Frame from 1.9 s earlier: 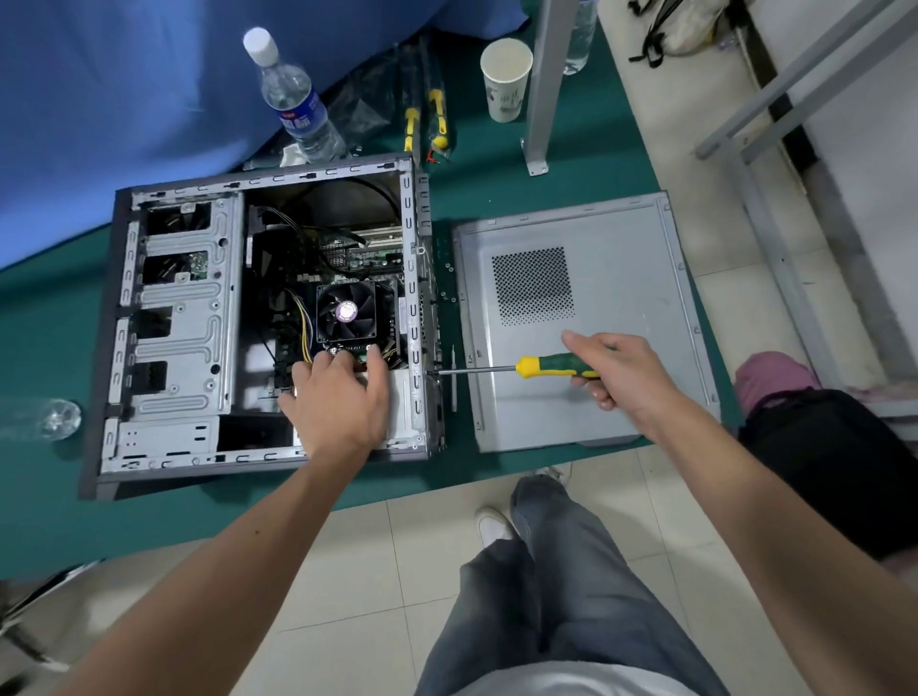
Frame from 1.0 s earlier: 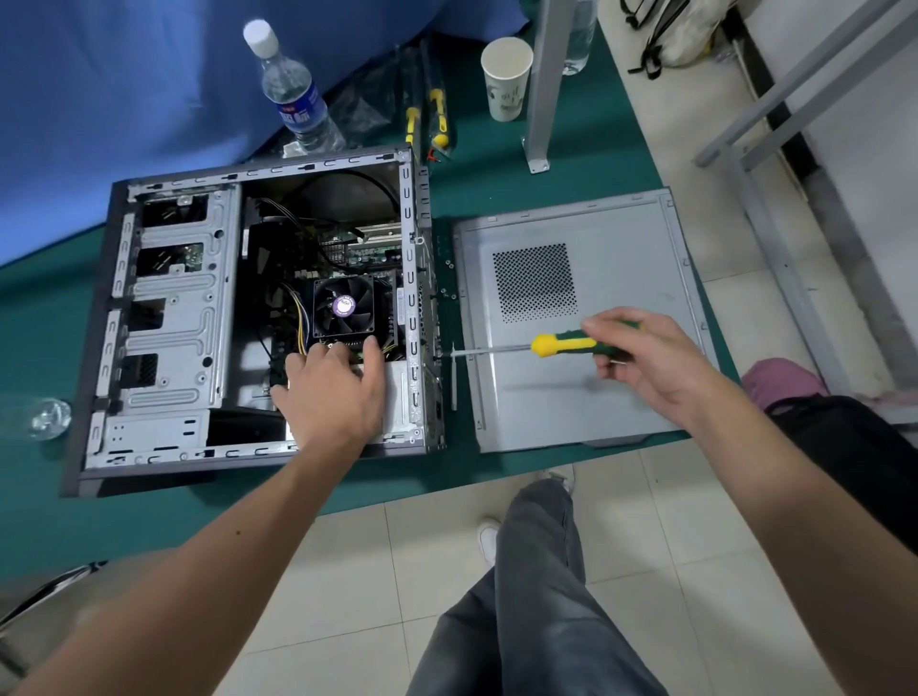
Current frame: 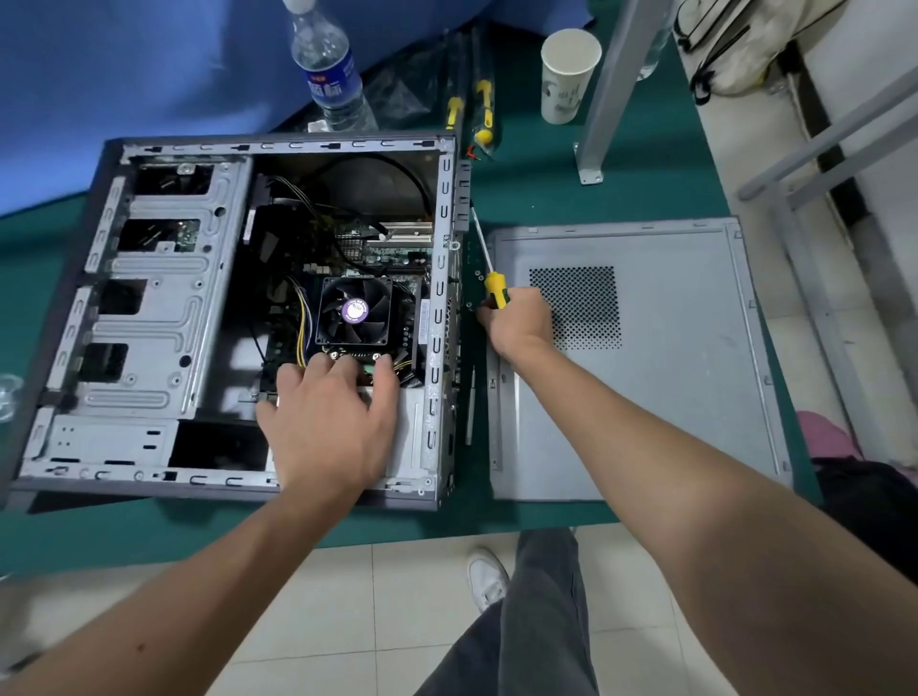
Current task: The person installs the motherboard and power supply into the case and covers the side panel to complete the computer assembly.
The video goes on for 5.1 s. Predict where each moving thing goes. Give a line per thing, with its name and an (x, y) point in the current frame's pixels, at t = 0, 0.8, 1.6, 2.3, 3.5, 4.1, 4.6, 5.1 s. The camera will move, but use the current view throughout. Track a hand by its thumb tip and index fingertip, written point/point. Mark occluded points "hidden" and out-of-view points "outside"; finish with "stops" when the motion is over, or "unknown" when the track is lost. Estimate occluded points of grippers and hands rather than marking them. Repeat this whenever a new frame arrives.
yellow and green screwdriver: (495, 283) (548, 399) (520, 416) (581, 471) (566, 506) (558, 502) (556, 491) (555, 477)
small metal screw: hidden hidden (492, 431) (491, 430) (464, 482) stops
left hand: (383, 358)/(363, 398) (395, 364)/(374, 369) (488, 434)/(486, 426) (481, 434)/(474, 420) (456, 476)/(459, 472) (457, 469)/(456, 466) (434, 388)/(395, 344) (437, 387)/(401, 353)
right hand: (481, 309)/(487, 318) (503, 413)/(507, 422) (488, 425)/(491, 450) (570, 476)/(610, 497) (582, 525)/(585, 501) (569, 519)/(569, 496) (582, 477)/(592, 472) (595, 452)/(602, 462)

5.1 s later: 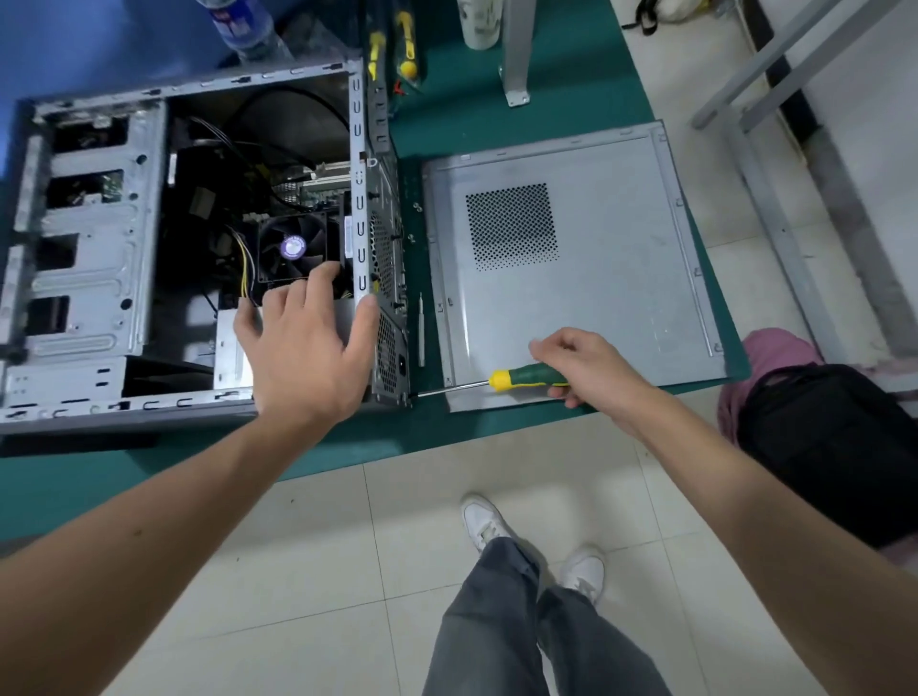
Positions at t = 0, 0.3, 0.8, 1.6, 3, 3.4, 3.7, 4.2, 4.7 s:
right hand: (535, 352)/(543, 361) (537, 369)/(548, 379) (539, 355)/(550, 379) (537, 350)/(553, 379) (542, 356)/(547, 356) (537, 355)/(543, 357) (542, 355)/(543, 369) (537, 356)/(542, 364) (542, 369)/(542, 360)

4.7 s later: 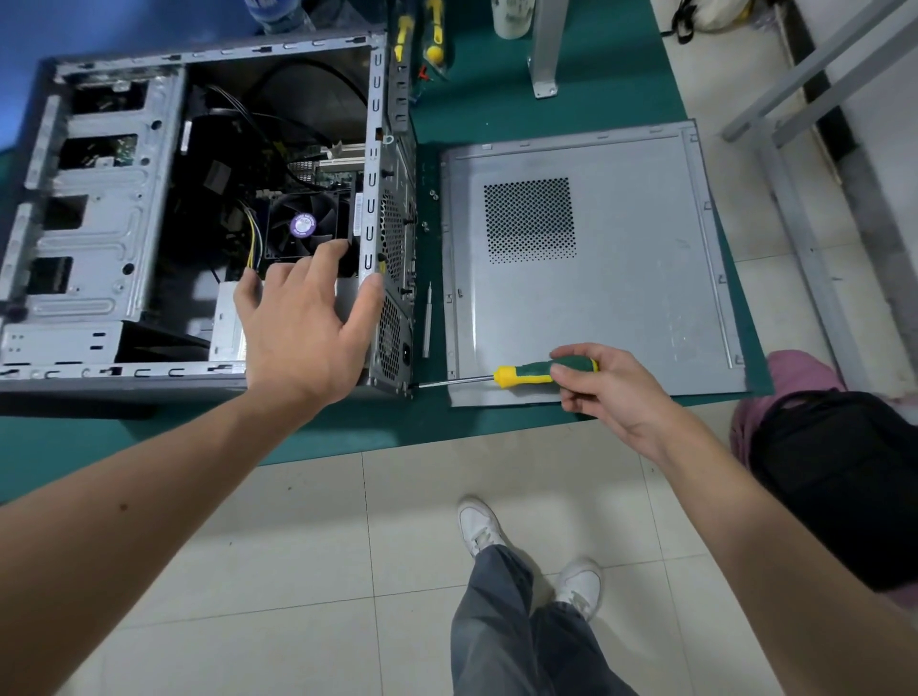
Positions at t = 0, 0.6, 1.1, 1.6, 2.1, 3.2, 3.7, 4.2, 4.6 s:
yellow and green screwdriver: (506, 377) (507, 380) (506, 387) (506, 387) (506, 385) (466, 216) (442, 200) stops
left hand: (370, 271)/(345, 249) (370, 270)/(344, 249) (371, 270)/(344, 250) (370, 268)/(342, 249) (370, 271)/(343, 250) (379, 212)/(335, 286) (382, 216)/(338, 286) stops
right hand: (551, 368)/(551, 359) (547, 362)/(548, 369) (544, 372)/(547, 384) (542, 370)/(545, 378) (538, 370)/(541, 382) (450, 250)/(454, 252) (439, 228)/(439, 232) (427, 228)/(436, 235) (438, 229)/(438, 234)

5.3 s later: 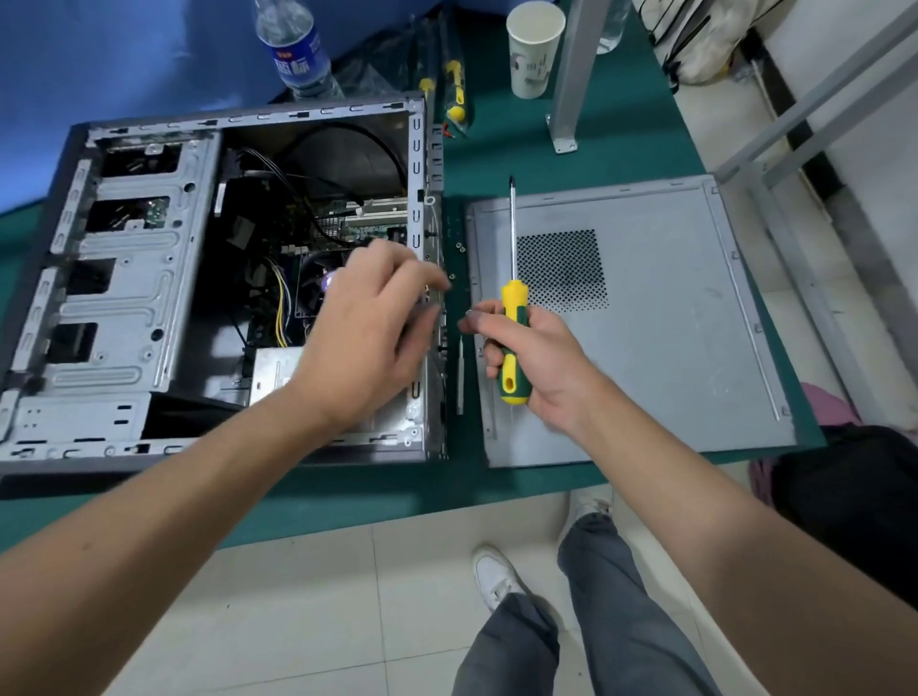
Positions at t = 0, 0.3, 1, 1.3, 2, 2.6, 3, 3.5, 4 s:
yellow and green screwdriver: (515, 296) (515, 319) (551, 356) (573, 383) (600, 360) (600, 412) (579, 432) stops
small metal screw: (463, 323) (473, 342) (466, 335) (457, 330) (473, 347) (466, 414) (449, 424) stops
left hand: (443, 314)/(438, 292) (464, 347)/(472, 322) (454, 339)/(458, 331) (444, 336)/(450, 329) (459, 351)/(463, 343) (461, 413)/(460, 414) (450, 426)/(444, 428) (445, 331)/(446, 338) (414, 317)/(406, 273)
right hand: (469, 322)/(476, 320) (476, 347)/(478, 352) (529, 364)/(566, 395) (558, 389)/(601, 408) (616, 382)/(588, 357) (636, 421)/(631, 396) (610, 443)/(614, 424) (600, 447)/(600, 421) (618, 461)/(627, 415)

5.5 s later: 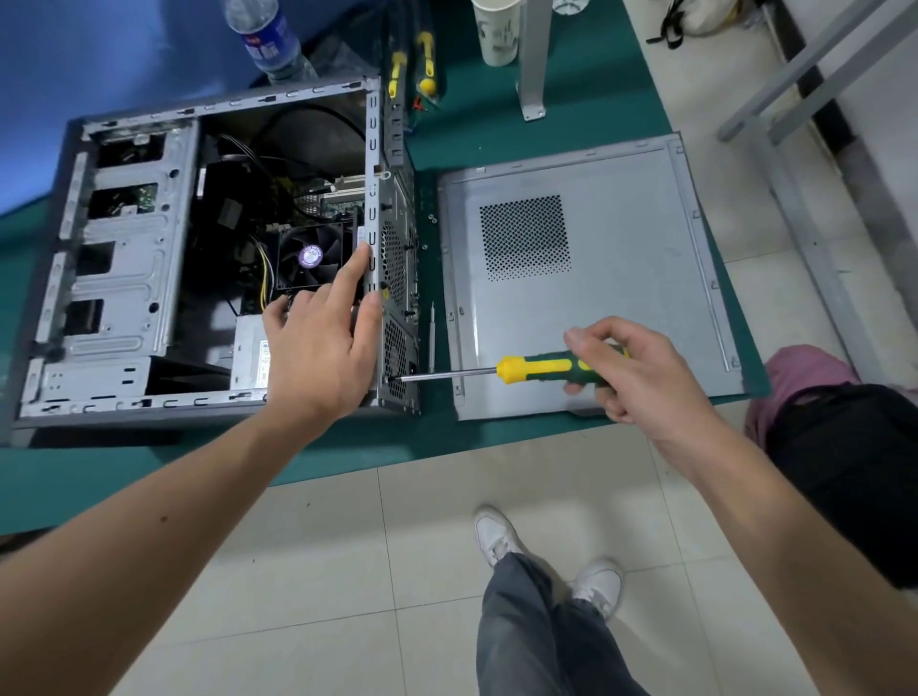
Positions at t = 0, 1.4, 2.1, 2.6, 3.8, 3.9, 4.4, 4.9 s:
right hand: (567, 335)/(573, 356) (557, 343)/(563, 371) (558, 360)/(559, 371) (557, 367)/(569, 364) (566, 337)/(570, 368) (564, 342)/(566, 364) (566, 362)/(564, 360) (558, 363)/(564, 360)

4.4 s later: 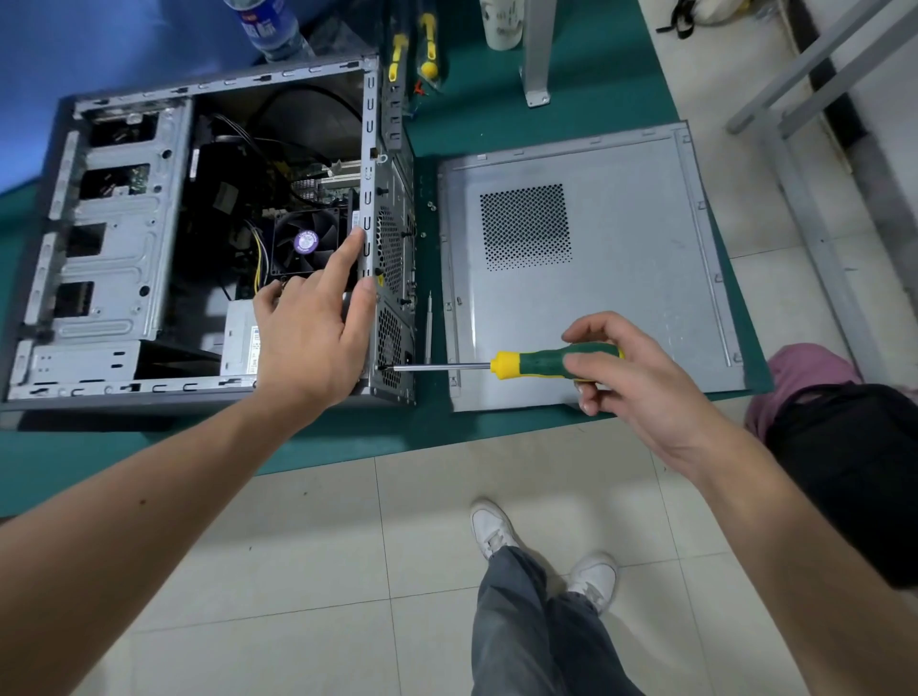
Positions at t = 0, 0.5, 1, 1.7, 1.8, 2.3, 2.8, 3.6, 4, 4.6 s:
yellow and green screwdriver: (505, 364) (504, 363) (504, 366) (507, 367) (508, 370) (541, 294) (481, 221) (443, 207) (442, 206) (450, 201)
left hand: (360, 270)/(355, 228) (359, 271)/(356, 226) (359, 272)/(356, 228) (360, 273)/(356, 228) (359, 272)/(355, 228) (362, 273)/(349, 225) (359, 209)/(338, 292) (359, 212)/(346, 283) stops
right hand: (563, 353)/(562, 351) (555, 354)/(561, 351) (553, 356)/(554, 354) (553, 340)/(555, 370) (555, 331)/(560, 380) (561, 323)/(551, 339) (457, 245)/(463, 253) (441, 235)/(438, 239) (434, 237)/(441, 239) (432, 231)/(441, 235)

